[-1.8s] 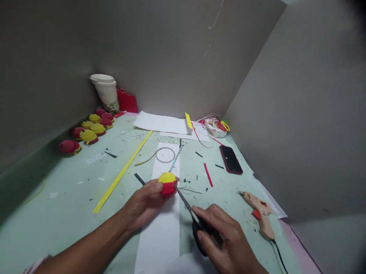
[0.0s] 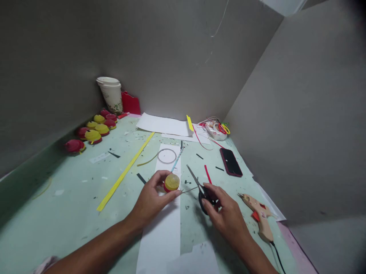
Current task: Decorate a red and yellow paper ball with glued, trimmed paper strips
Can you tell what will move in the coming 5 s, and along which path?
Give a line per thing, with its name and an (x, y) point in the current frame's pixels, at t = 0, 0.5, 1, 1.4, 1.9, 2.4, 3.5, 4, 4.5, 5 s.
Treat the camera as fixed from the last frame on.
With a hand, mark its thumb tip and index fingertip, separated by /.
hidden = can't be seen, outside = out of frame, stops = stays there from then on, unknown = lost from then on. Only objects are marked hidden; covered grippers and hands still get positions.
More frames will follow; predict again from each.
black-handled scissors: (202, 190) (202, 192) (193, 206) (193, 205) (192, 205) (192, 206) (193, 206) (193, 207) (196, 202) (193, 207)
left hand: (179, 192)/(173, 177) (173, 179)/(175, 173) (172, 179)/(176, 171) (171, 179)/(176, 172) (171, 180)/(176, 175) stops
right hand: (207, 201)/(203, 186) (206, 204)/(201, 187) (198, 220)/(190, 201) (199, 220)/(191, 200) (198, 220)/(191, 200) (198, 220)/(192, 199) (199, 222)/(193, 200) (199, 222)/(192, 200) (201, 217)/(195, 198) (199, 222)/(191, 202)

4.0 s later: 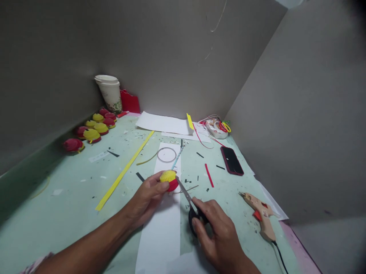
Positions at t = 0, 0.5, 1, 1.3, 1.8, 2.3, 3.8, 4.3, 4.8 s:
red and yellow paper ball: (169, 181) (168, 180) (169, 180) (169, 181) (168, 181) (168, 180) (164, 175) stops
black-handled scissors: (192, 207) (195, 202) (192, 207) (191, 210) (192, 209) (191, 209) (196, 206) (188, 215) (186, 215)
left hand: (172, 183)/(177, 174) (169, 181)/(174, 174) (170, 182)/(177, 175) (170, 183)/(176, 175) (167, 181)/(175, 173) (168, 181)/(175, 173) (163, 170)/(167, 170) stops
right hand: (199, 222)/(191, 200) (201, 217)/(194, 197) (198, 222)/(190, 202) (196, 225)/(187, 204) (197, 221)/(189, 202) (197, 222)/(188, 202) (202, 219)/(195, 202) (192, 225)/(186, 215) (191, 225)/(185, 218)

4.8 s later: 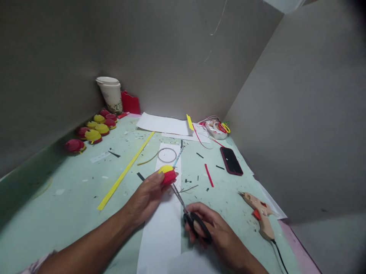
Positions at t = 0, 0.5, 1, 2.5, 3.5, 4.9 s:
red and yellow paper ball: (168, 175) (168, 176) (168, 175) (180, 181) (144, 169) (144, 173)
black-handled scissors: (187, 212) (189, 212) (206, 190) hidden hidden hidden
left hand: (165, 172)/(170, 171) (165, 172)/(171, 172) (171, 175)/(171, 168) (180, 193)/(179, 180) (177, 207)/(182, 211) (178, 209)/(181, 212)
right hand: (192, 222)/(186, 216) (193, 222)/(187, 218) (209, 200)/(206, 189) (182, 182)/(180, 170) (147, 172)/(146, 160) (147, 176)/(137, 168)

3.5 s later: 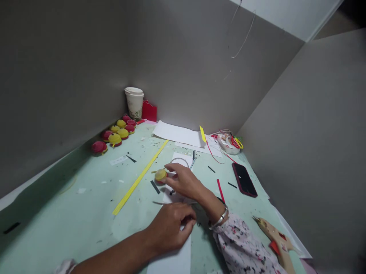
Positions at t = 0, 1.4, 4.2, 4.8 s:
red and yellow paper ball: (161, 177) (160, 181) (161, 181) (203, 213)
left hand: (192, 223)/(196, 227) (192, 225)/(195, 229) (162, 186)/(165, 177) (208, 226)/(207, 214)
right hand: (163, 181)/(164, 168) (163, 185)/(154, 175) (223, 242)/(217, 240) (206, 229)/(209, 211)

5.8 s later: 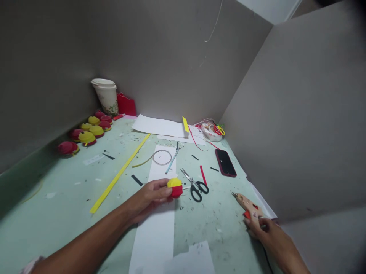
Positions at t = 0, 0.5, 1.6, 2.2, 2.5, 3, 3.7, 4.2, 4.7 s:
red and yellow paper ball: (175, 188) (177, 190) (178, 194) (179, 194) (179, 194) (178, 194) (172, 183) (148, 162) (148, 164)
beige hot glue gun: (252, 211) (243, 199) (211, 212) (209, 212) (210, 213) (211, 212) (242, 200) (242, 207) (237, 207)
left hand: (173, 190)/(179, 184) (175, 193)/(180, 186) (178, 197)/(180, 190) (178, 199)/(179, 192) (178, 199)/(179, 191) (177, 199)/(179, 192) (169, 187)/(175, 180) (146, 164)/(149, 161) (146, 166)/(150, 164)
right hand: (247, 217)/(254, 229) (238, 208)/(238, 209) (201, 226)/(192, 211) (199, 227)/(192, 222) (199, 228)/(193, 224) (201, 228)/(193, 222) (234, 202)/(233, 214) (246, 204)/(252, 209) (169, 191)/(165, 187)

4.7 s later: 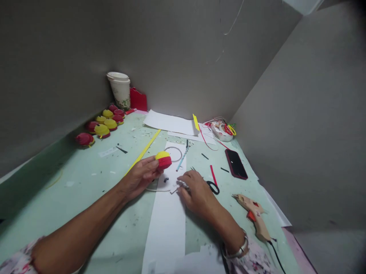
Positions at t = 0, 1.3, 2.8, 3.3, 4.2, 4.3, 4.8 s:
left hand: (161, 161)/(165, 160) (165, 165)/(170, 163) (166, 165)/(170, 164) stops
right hand: (181, 188)/(177, 183) (177, 185)/(173, 187) (179, 184)/(176, 187) (185, 175)/(181, 176) (186, 175)/(182, 174) (182, 176)/(179, 176) (178, 177)/(176, 179)

